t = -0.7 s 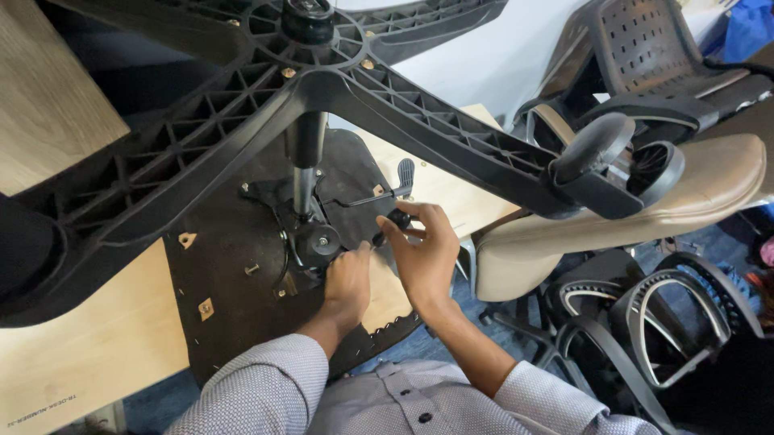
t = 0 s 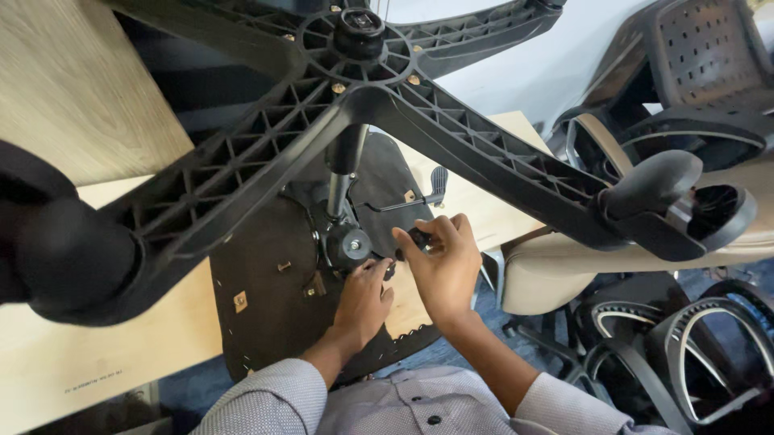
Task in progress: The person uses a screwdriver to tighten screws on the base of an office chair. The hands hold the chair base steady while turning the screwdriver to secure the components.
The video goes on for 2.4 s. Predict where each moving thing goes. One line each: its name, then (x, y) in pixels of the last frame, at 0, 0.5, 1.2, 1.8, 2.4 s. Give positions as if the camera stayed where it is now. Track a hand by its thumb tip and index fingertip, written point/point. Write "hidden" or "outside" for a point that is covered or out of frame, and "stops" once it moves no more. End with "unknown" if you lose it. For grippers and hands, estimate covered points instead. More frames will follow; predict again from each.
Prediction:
left hand: (388, 287)/(388, 262) (396, 272)/(393, 266) (389, 272)/(389, 261) (393, 267)/(390, 268) (392, 267)/(391, 270)
right hand: (398, 233)/(420, 226) (412, 237)/(436, 244) (403, 242)/(414, 227) (425, 231)/(430, 219) (426, 229)/(426, 217)

